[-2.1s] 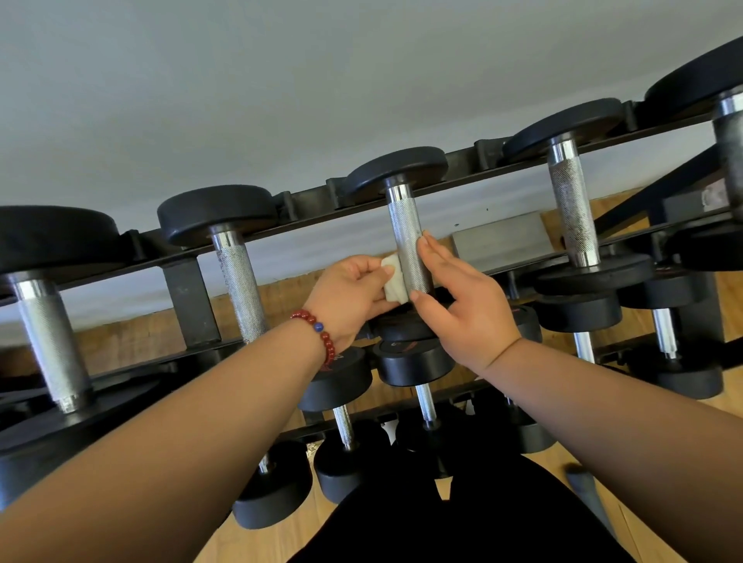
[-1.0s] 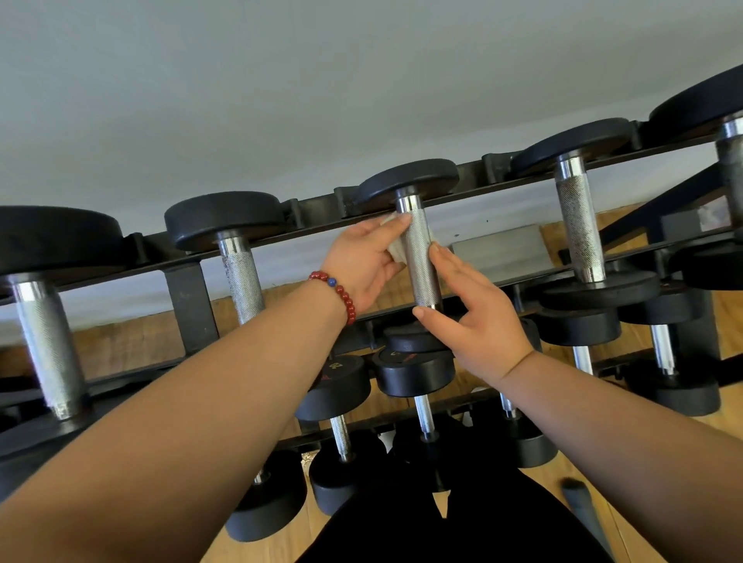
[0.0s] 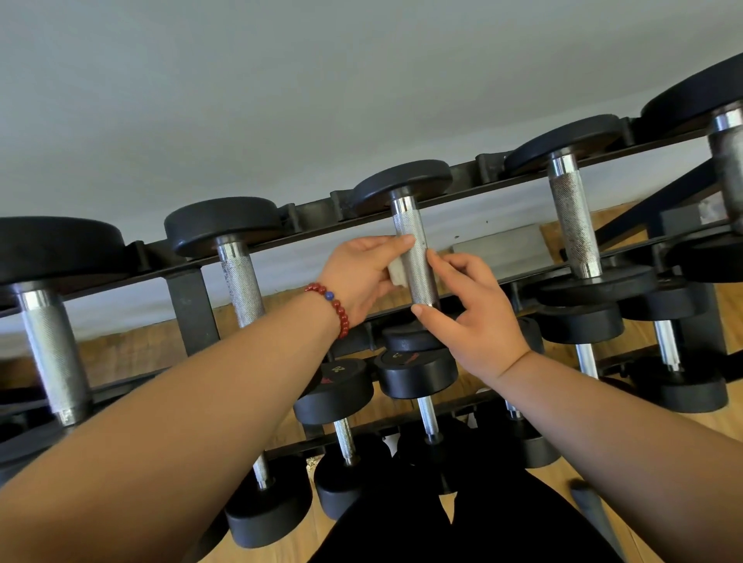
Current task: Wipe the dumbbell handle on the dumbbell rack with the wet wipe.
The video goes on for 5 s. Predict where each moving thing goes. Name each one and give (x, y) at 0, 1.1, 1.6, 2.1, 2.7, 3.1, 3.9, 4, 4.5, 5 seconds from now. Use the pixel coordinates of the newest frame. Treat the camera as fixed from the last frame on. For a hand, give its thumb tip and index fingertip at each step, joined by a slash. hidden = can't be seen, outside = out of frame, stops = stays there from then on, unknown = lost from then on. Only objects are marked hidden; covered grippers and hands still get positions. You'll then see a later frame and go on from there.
white wet wipe: (397, 270) (404, 302) (402, 306) (405, 298) (386, 290) (412, 316) (589, 320) (601, 311) (564, 257) (550, 200)
left hand: (411, 240)/(417, 242) (421, 275)/(426, 279) (420, 277)/(425, 277) (426, 275)/(427, 272) (400, 287)/(404, 264) (400, 334)/(408, 288) (583, 327)/(586, 266) (596, 319)/(594, 260) (561, 265)/(558, 219) (548, 192)/(549, 190)
right hand: (416, 302)/(426, 247) (419, 314)/(427, 252) (419, 315)/(427, 253) (419, 314)/(428, 253) (414, 317)/(426, 256) (447, 323)/(460, 277) (629, 310)/(613, 254) (634, 301)/(617, 245) (614, 254)/(601, 209) (603, 245)/(612, 197)

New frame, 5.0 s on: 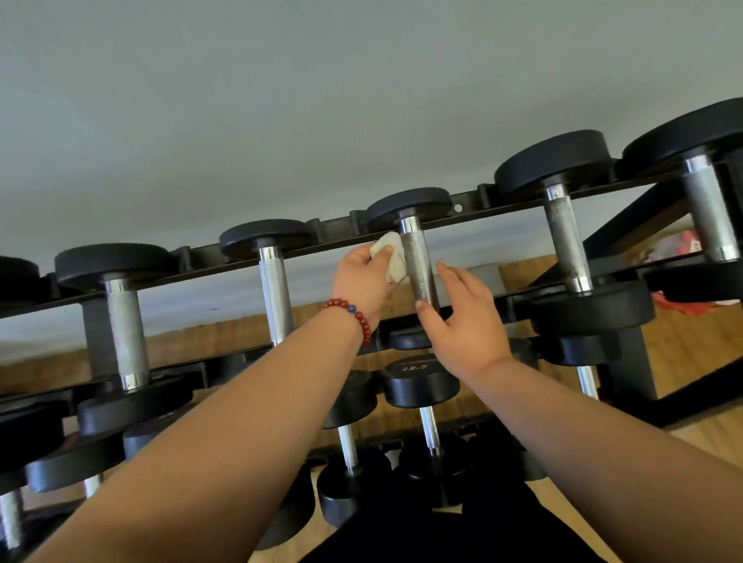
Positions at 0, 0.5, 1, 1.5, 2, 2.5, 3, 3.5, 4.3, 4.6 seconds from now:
white wet wipe: (391, 255) (398, 246) (401, 258) (402, 277) (405, 286) (416, 240) (421, 229) (422, 247) (412, 226) (410, 227)
left hand: (387, 248)/(392, 247) (397, 237)/(412, 239) (400, 249)/(418, 254) (395, 272)/(413, 267) (385, 275)/(393, 265) (391, 288)/(393, 272) (386, 296)/(393, 277) (386, 297)/(393, 279) (393, 306)/(400, 289) (391, 307)/(398, 290)
right hand: (421, 298)/(438, 255) (417, 301)/(431, 261) (413, 301)/(428, 260) (413, 302)/(427, 262) (413, 269)/(415, 232) (451, 279)/(415, 260) (440, 255)/(412, 244) (447, 276)/(412, 268) (443, 248)/(406, 241) (454, 246)/(408, 234)

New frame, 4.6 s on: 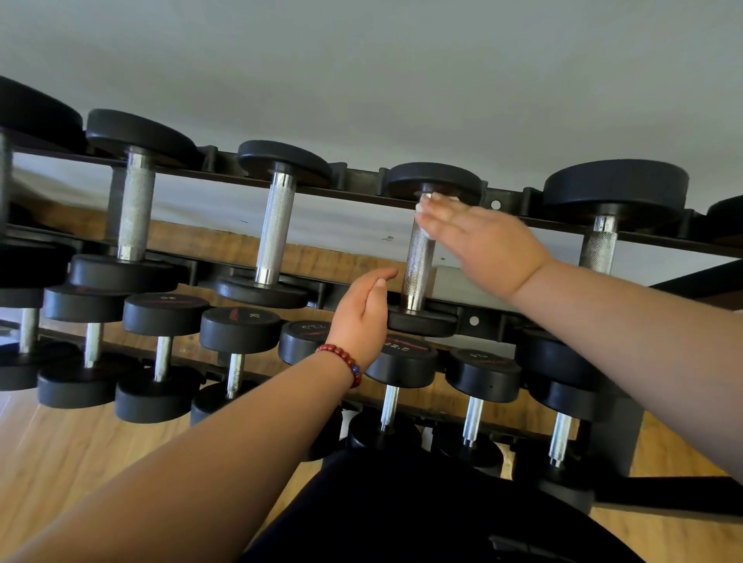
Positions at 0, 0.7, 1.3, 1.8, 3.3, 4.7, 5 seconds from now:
white wet wipe: (428, 207) (417, 261) (417, 255) (447, 251) (443, 247) (436, 287) (435, 291)
left hand: (376, 279)/(393, 266) (372, 286)/(388, 275) (372, 286)/(387, 275) (398, 264)/(405, 242) (405, 268)/(409, 237) (397, 286)/(406, 256) (393, 285)/(403, 255)
right hand: (468, 243)/(424, 213) (447, 291)/(409, 276) (443, 280)/(404, 272) (449, 244)/(443, 220) (437, 234)/(444, 221) (433, 272)/(431, 261) (434, 272)/(434, 267)

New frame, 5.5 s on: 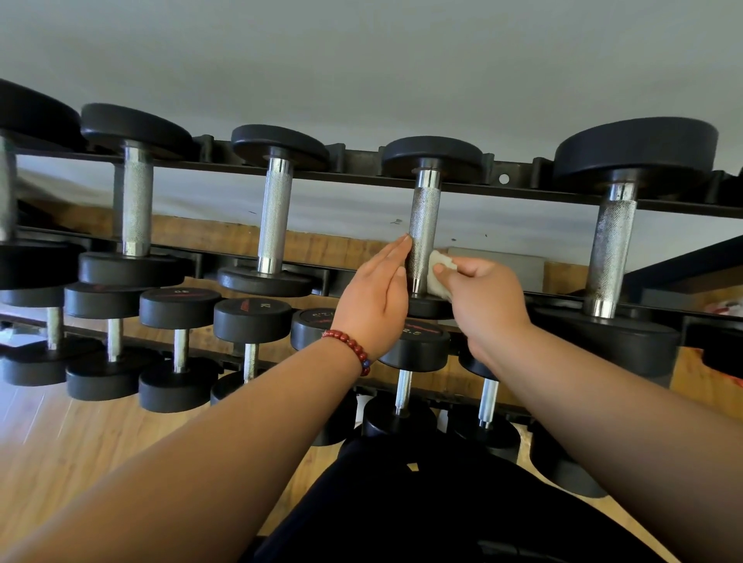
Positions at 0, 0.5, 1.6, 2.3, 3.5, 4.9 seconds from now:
white wet wipe: (440, 275) (427, 276) (404, 216) (408, 209) (419, 227) (415, 217)
left hand: (395, 267)/(407, 235) (399, 266)/(409, 234) (407, 205)/(419, 203) (410, 193)/(425, 197) (434, 215)/(436, 222) (428, 200)/(431, 204)
right hand: (438, 259)/(432, 252) (429, 266)/(421, 252) (407, 258)/(436, 213) (409, 259)/(437, 217) (406, 276)/(431, 238) (409, 278)/(433, 245)

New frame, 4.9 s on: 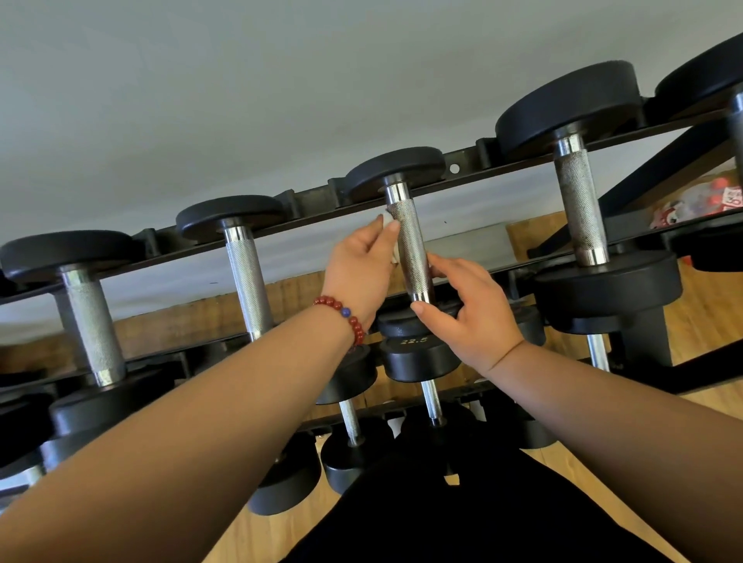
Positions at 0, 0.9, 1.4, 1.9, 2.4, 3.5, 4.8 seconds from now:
white wet wipe: (391, 234) (390, 231) (413, 280) (418, 275) (403, 284) (393, 282) (580, 259)
left hand: (399, 214)/(400, 216) (410, 217)/(421, 220) (424, 257)/(423, 263) (429, 258)/(427, 258) (417, 281)/(418, 275) (391, 275)/(397, 263) (548, 286)/(522, 251)
right hand: (412, 297)/(417, 254) (418, 302)/(425, 255) (410, 299)/(444, 248) (419, 301)/(435, 250) (420, 301)/(436, 253) (412, 303)/(436, 241) (612, 283)/(588, 248)

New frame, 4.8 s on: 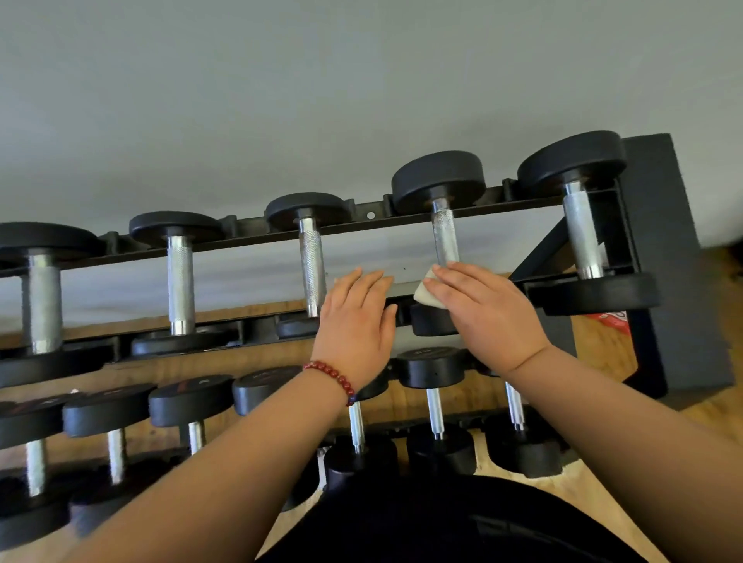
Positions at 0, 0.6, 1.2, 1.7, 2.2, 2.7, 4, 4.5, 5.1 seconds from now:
white wet wipe: (430, 289) (445, 249) (442, 242) (440, 239) (444, 244) (438, 244) (434, 227) (447, 262) (453, 287)
left hand: (392, 303)/(386, 277) (444, 275)/(429, 255) (447, 273)/(429, 252) (447, 274)/(426, 251) (445, 276)/(427, 252) (443, 277)/(423, 253) (442, 274)/(423, 252) (435, 275)/(415, 260) (426, 279)/(410, 267)
right hand: (455, 311)/(431, 279) (477, 271)/(447, 244) (483, 252)/(447, 229) (477, 265)/(442, 236) (476, 273)/(444, 240) (469, 252)/(438, 233) (471, 241)/(438, 220) (469, 255)/(438, 257) (474, 275)/(446, 284)

